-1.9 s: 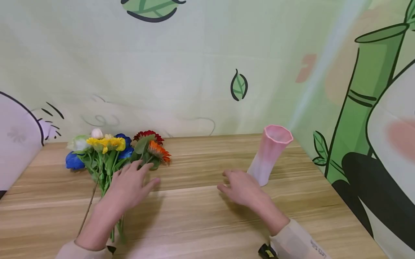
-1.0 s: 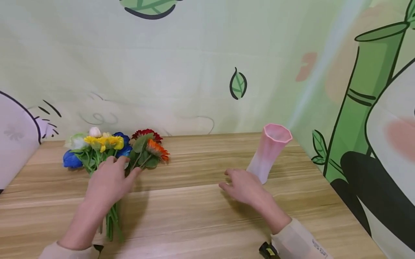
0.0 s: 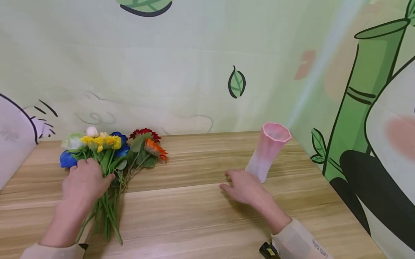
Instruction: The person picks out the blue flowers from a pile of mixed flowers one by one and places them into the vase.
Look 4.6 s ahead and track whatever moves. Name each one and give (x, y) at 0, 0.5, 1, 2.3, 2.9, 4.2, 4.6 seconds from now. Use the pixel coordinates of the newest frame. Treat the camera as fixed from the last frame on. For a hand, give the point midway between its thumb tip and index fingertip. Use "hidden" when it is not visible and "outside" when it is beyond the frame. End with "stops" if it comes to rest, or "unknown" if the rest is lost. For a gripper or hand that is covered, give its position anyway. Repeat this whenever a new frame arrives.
bunch of yellow sunflower and tulips: (102, 151) (102, 152) (103, 154) (99, 148) (91, 138) (57, 142) hidden
left hand: (110, 169) (107, 172) (113, 178) (107, 173) (105, 165) (80, 168) unknown

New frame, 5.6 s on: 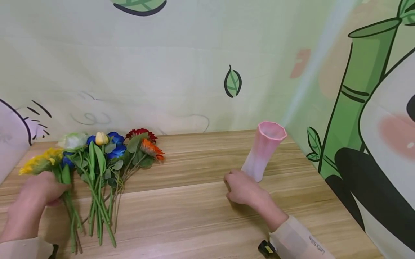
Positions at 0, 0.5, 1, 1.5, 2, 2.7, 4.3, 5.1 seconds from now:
bunch of white rose and cream tulip: (88, 155) (88, 155) (88, 155) (90, 155) (90, 154) (83, 146) hidden (59, 157)

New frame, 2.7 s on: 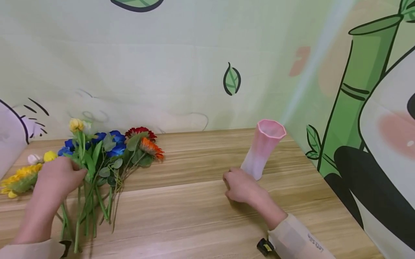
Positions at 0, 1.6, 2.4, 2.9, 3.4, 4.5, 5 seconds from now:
bunch of white rose and cream tulip: (82, 145) hidden (57, 156) stops
blue rose: (116, 138) (116, 138) (116, 138) (116, 138) hidden hidden (111, 124)
right hand: (223, 184) (223, 185) (223, 185) (223, 184) (222, 184) (219, 179) (216, 177)

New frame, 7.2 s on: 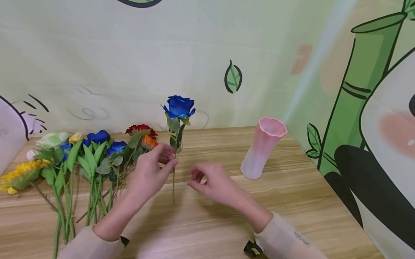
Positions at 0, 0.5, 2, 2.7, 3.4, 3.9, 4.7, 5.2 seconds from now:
blue rose: (178, 119) (178, 117) (181, 127) (180, 124) (168, 134) (158, 150) (153, 157) (156, 154)
left hand: (177, 155) (183, 155) (186, 153) (183, 158) (166, 163) (160, 165) (154, 171) (157, 171)
right hand: (188, 177) (182, 177) (187, 170) (193, 166) (200, 160) (203, 157) (205, 147) (210, 138)

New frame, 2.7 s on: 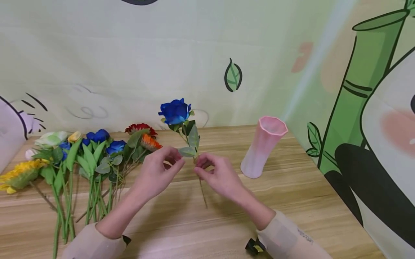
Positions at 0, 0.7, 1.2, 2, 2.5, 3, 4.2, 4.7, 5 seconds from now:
blue rose: (180, 123) (168, 133) (157, 150) (152, 157) (155, 153) (169, 140) (246, 73) (253, 74) (254, 82)
left hand: (183, 157) (166, 162) (160, 164) (154, 171) (157, 170) (161, 168) stops
right hand: (193, 165) (200, 159) (203, 156) (205, 146) (210, 137) (221, 128) (252, 115) (256, 117) (256, 120)

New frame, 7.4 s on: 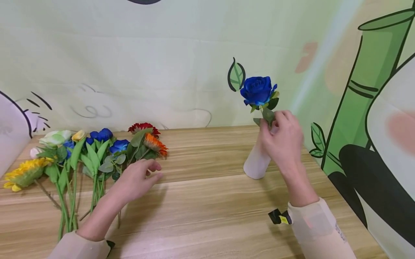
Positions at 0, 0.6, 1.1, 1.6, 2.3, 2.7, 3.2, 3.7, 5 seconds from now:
blue rose: (261, 100) (264, 100) (272, 102) (266, 102) (259, 108) (259, 115) (258, 114) (263, 108) (258, 110)
right hand: (260, 123) (256, 128) (257, 127) (251, 127) (257, 121) (261, 113) (254, 114) (259, 110) (231, 133)

